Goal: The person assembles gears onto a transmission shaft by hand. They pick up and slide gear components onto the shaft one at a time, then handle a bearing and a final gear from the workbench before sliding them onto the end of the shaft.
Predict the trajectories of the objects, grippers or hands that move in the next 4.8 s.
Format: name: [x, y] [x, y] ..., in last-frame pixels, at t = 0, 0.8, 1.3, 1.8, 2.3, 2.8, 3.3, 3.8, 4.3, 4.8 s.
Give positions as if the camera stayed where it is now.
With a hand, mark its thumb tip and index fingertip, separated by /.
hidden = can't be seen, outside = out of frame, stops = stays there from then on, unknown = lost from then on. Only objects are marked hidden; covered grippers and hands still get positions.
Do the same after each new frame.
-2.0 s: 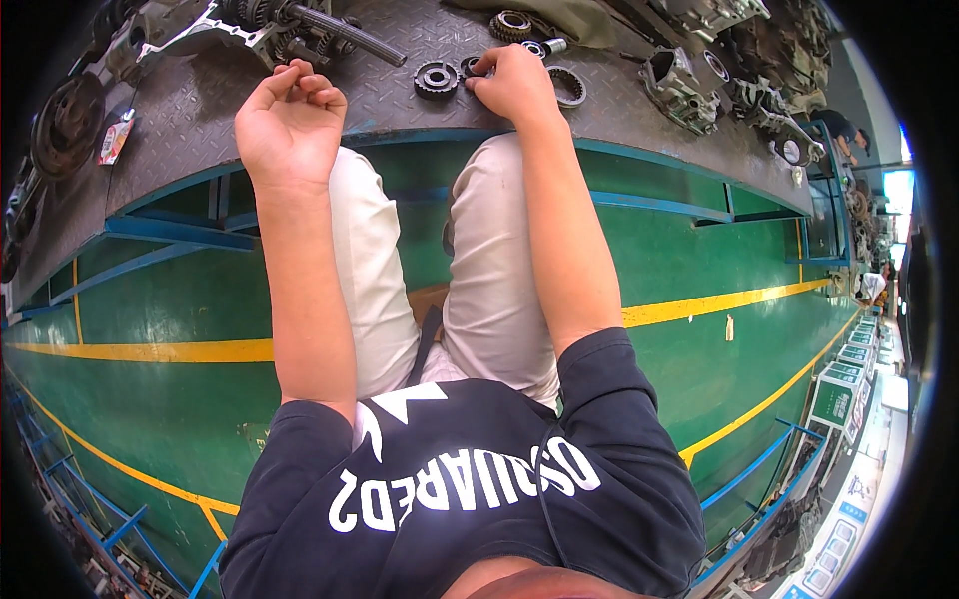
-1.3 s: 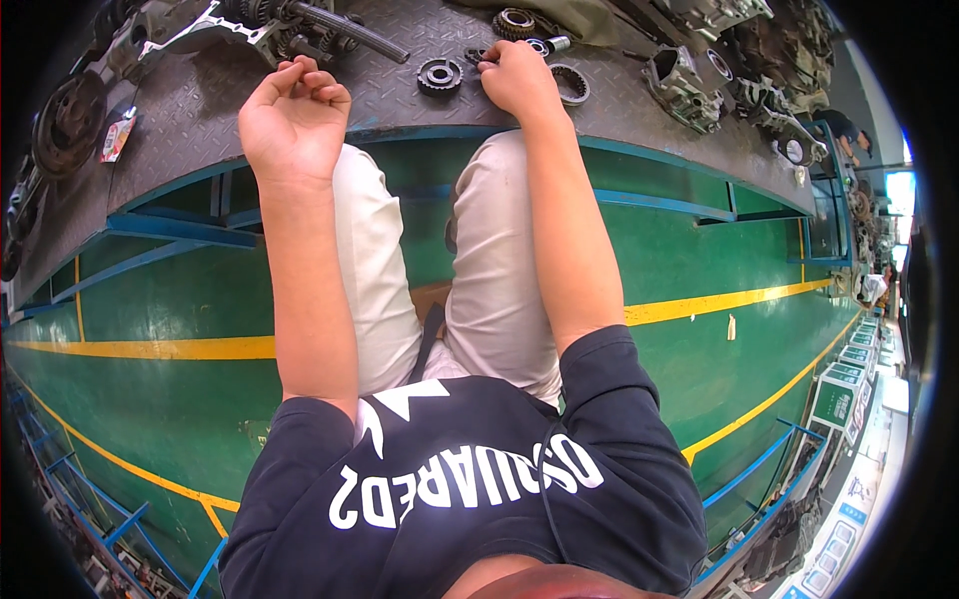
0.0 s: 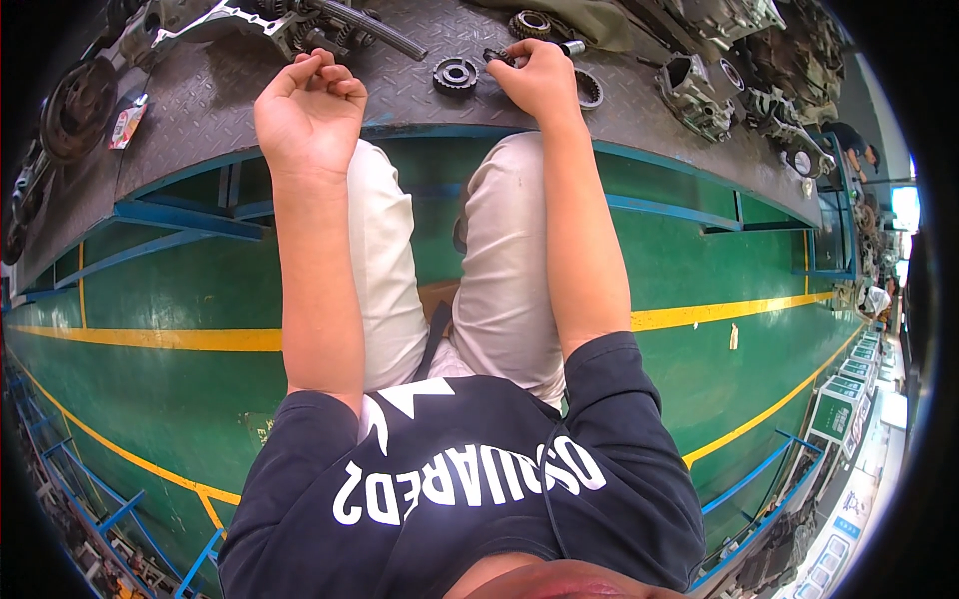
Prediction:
thin toothed synchronizer ring: [501, 58] [499, 64] [513, 52] [507, 61] [482, 34] [456, 59] [459, 54] [427, 38] [432, 33] [443, 43]
left hand: [306, 64]/[309, 54] [308, 64]/[306, 56] [310, 63]/[309, 57] [309, 65]/[308, 57] [321, 55]/[324, 44] [442, 46]/[444, 40] [456, 55]/[456, 51] [427, 39]/[425, 36] [430, 41]/[426, 32] [442, 51]/[429, 39]
right hand: [492, 66]/[510, 54] [490, 74]/[511, 65] [502, 54]/[519, 50] [495, 65]/[519, 59] [472, 43]/[490, 41] [455, 71]/[454, 68] [485, 50]/[463, 50] [448, 59]/[440, 52] [450, 57]/[449, 39] [465, 48]/[457, 20]

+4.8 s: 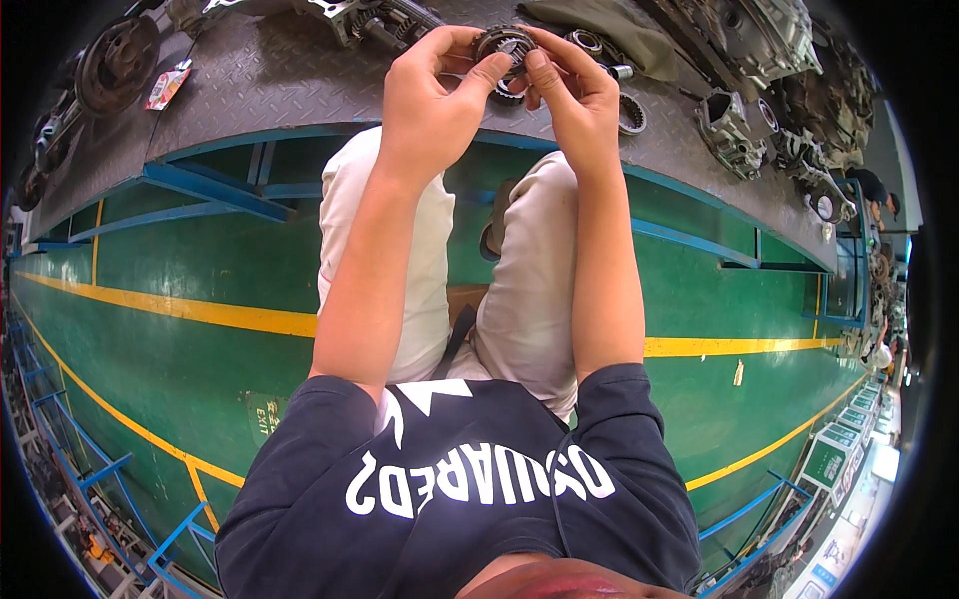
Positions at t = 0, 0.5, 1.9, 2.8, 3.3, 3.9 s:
thin toothed synchronizer ring: [506, 52] [491, 40] [512, 55] [548, 79] [514, 84] [514, 85]
left hand: [506, 60]/[494, 47] [495, 49]/[481, 38] [504, 65]/[496, 51] [538, 89]/[526, 62] [548, 127]/[509, 89] [546, 129]/[535, 98]
right hand: [527, 61]/[522, 32] [514, 70]/[515, 40] [530, 64]/[515, 33] [558, 77]/[560, 57] [518, 99]/[509, 82] [505, 95]/[504, 76]

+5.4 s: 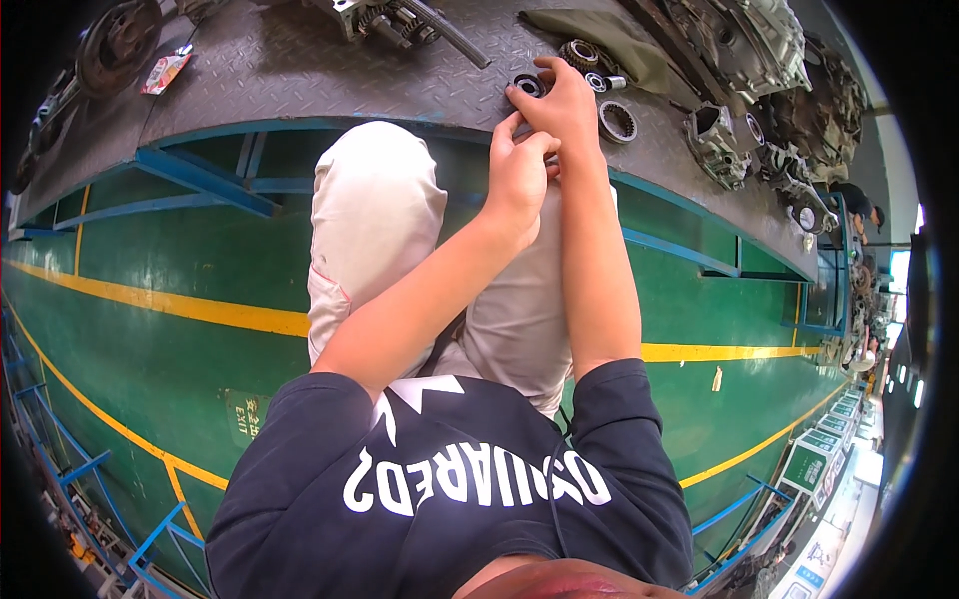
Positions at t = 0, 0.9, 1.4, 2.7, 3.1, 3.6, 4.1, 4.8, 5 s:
dark splined synchronizer hub: [526, 90] [525, 92] [525, 93] [533, 61] [504, 73] [488, 65] [499, 58] [499, 77] [504, 74]
brass toothed synchronizer ring: [580, 55] [580, 55] [580, 55] [580, 55] [580, 55] [580, 55] [584, 47] [508, 74] [510, 72]
left hand: [553, 138]/[532, 113] [554, 138]/[543, 117] [552, 137]/[543, 116] [519, 91]/[488, 25] [520, 112]/[493, 55] [509, 95]/[481, 44] [521, 90]/[480, 37] [518, 106]/[484, 55] [520, 106]/[487, 53]

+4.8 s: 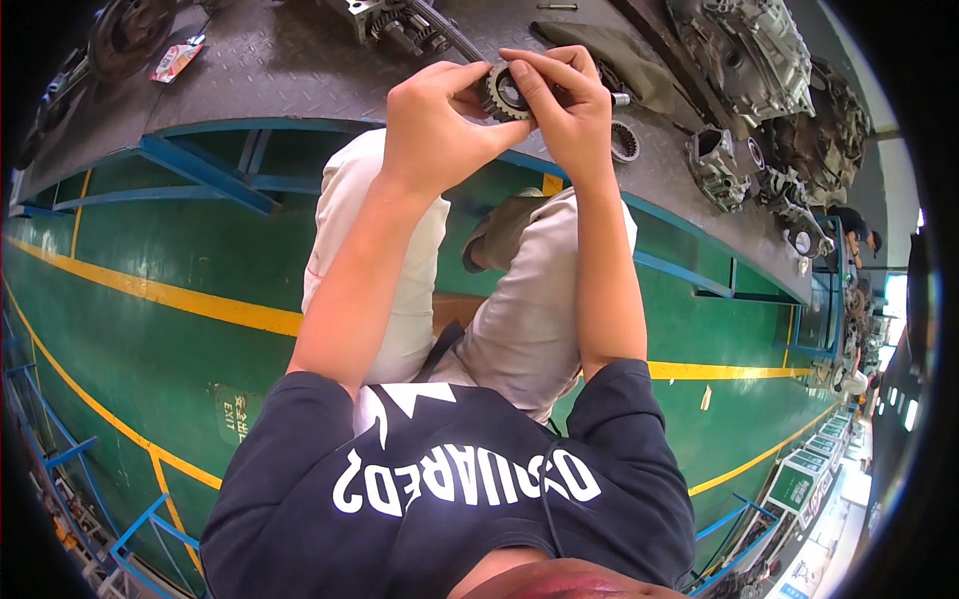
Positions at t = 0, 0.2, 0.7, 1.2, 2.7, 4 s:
dark splined synchronizer hub: [508, 91] [512, 89] [509, 74] [533, 86] [498, 60] [485, 109]
brass toothed synchronizer ring: [517, 90] [519, 88] hidden hidden hidden [497, 61]
left hand: [525, 122]/[495, 69] [527, 122]/[497, 67] [511, 110]/[507, 49] [526, 124]/[530, 48] [446, 47]/[495, 57] [471, 65]/[472, 57]
right hand: [521, 71]/[512, 52] [527, 79]/[518, 53] [500, 102]/[512, 52] [563, 98]/[517, 67] [517, 113]/[532, 44] [536, 78]/[508, 80]

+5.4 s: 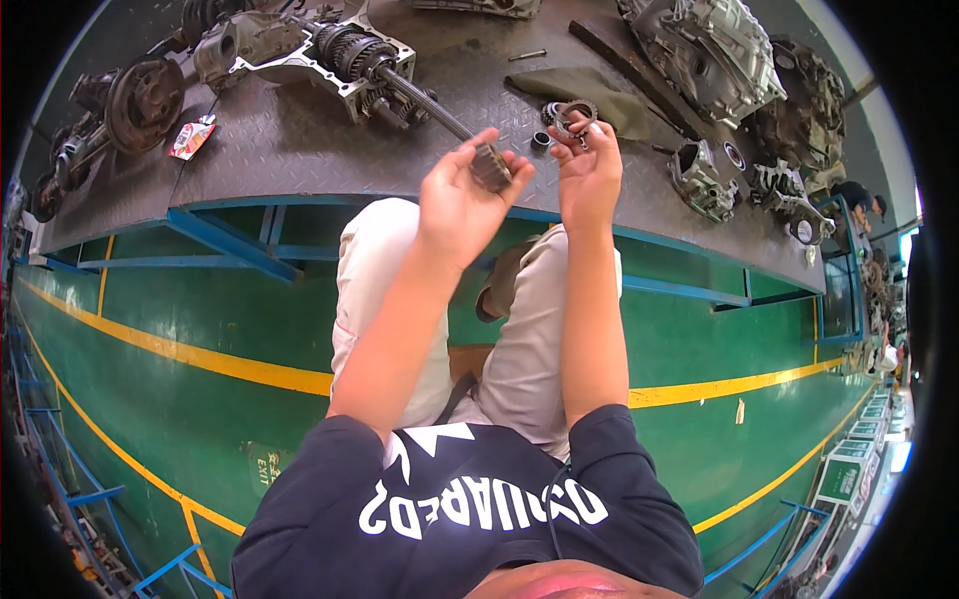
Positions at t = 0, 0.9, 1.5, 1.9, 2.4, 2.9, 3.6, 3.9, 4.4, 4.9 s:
dark splined synchronizer hub: [490, 168] [461, 161] [478, 155] [477, 156] [495, 169] [506, 168] [513, 168] [516, 168] [517, 163] [517, 158]
brass toothed synchronizer ring: [575, 118] [467, 162] [480, 153] [479, 155] hidden hidden hidden hidden hidden hidden
left hand: [464, 149]/[495, 136] [436, 133]/[466, 137] [454, 145]/[489, 143] [457, 146]/[484, 140] [502, 177]/[495, 165] [516, 188]/[495, 152] [511, 170]/[517, 156] [501, 154]/[503, 139] [505, 161]/[501, 147] [503, 165]/[504, 145]
right hand: [596, 128]/[584, 118] [471, 190]/[473, 144] [466, 180]/[482, 126] [469, 182]/[485, 128] [495, 205]/[506, 163] [512, 185]/[504, 147] [505, 175]/[487, 143] [496, 189]/[489, 160] [519, 173]/[507, 140] [536, 173]/[533, 150]

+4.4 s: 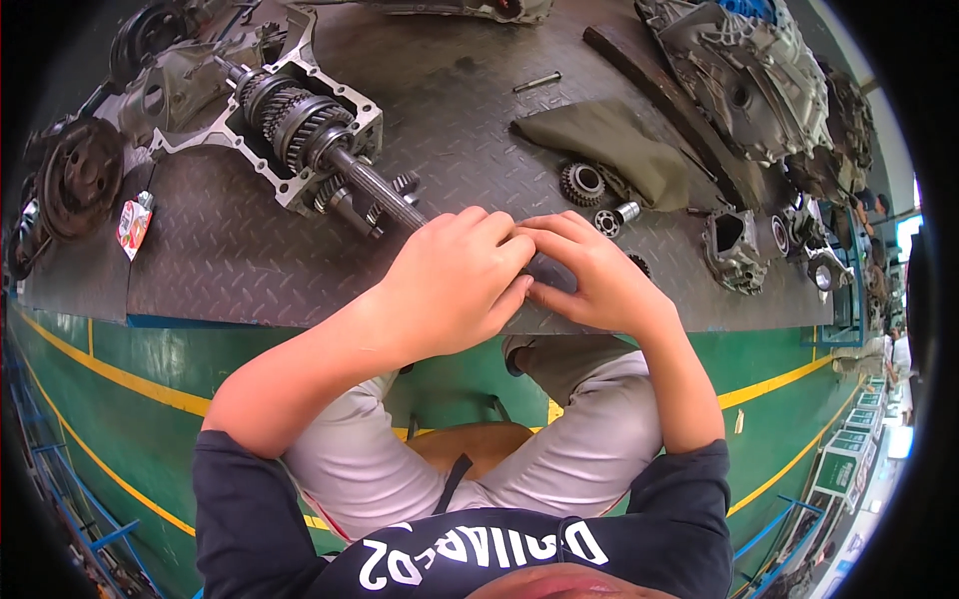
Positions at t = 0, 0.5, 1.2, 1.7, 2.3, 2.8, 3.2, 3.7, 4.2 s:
dark splined synchronizer hub: [532, 273] [532, 258] [531, 256] [524, 253] [526, 255] stops
small steel bushing: [562, 226] [562, 226] [562, 233] [550, 240] [545, 248] [540, 245] [538, 244] [538, 244] hidden
large internally toothed sleeve ring: [634, 270] [634, 270] [634, 270] [634, 270] [634, 270] [634, 270] [634, 270] [632, 272] [600, 264]
left hand: [518, 281]/[514, 263] [513, 267]/[515, 239] [517, 266]/[525, 239] [512, 265]/[521, 231] [507, 267]/[513, 231] [508, 269]/[514, 229] [506, 267]/[539, 216] [534, 258]/[542, 222] [498, 209]/[511, 178]
right hand: [535, 286]/[520, 240] [555, 280]/[553, 249] [572, 263]/[561, 231] [566, 257]/[557, 227] [558, 270]/[542, 237] [556, 276]/[538, 246] [656, 255]/[655, 219] [622, 299]/[626, 250] [585, 295]/[593, 237]

